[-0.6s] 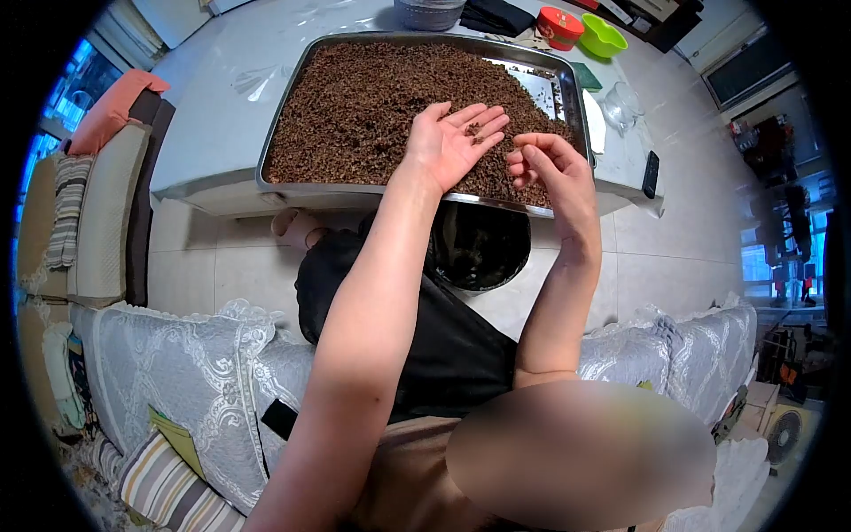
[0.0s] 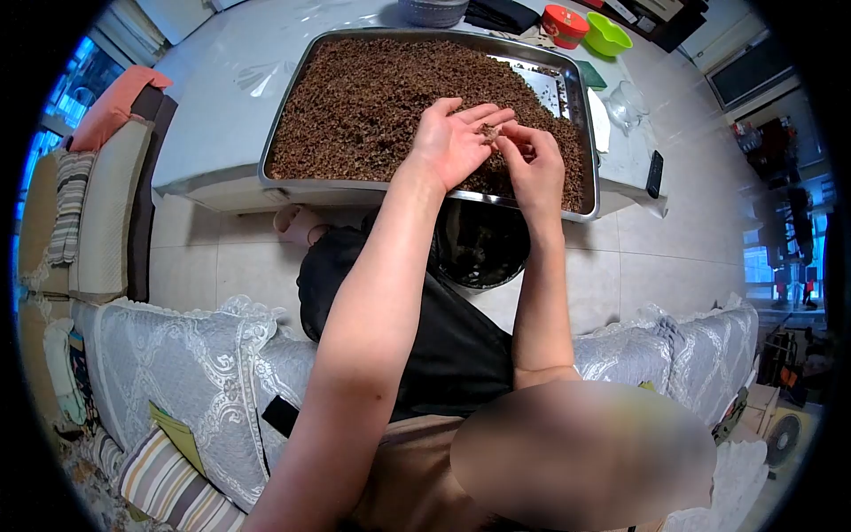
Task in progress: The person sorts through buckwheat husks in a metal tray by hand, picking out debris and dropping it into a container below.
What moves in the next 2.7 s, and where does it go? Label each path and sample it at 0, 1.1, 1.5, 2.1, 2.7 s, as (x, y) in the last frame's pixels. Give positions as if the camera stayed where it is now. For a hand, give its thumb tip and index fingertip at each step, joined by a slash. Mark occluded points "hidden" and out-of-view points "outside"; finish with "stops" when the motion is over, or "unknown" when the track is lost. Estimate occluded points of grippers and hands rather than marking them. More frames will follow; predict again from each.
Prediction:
small handful of brown buckwheat husks: (485, 134) (479, 148) (489, 155) (472, 142) (476, 134)
tiny piece of debris: hidden (505, 134) (514, 137) (530, 132) (498, 201)
left hand: (462, 101)/(498, 107) (490, 123)/(498, 132) (506, 132)/(506, 138) (466, 120)/(487, 116) (478, 139)/(485, 112)
right hand: (508, 138)/(512, 129) (521, 135)/(519, 137) (514, 141)/(517, 139) (539, 133)/(534, 130) (517, 200)/(509, 197)

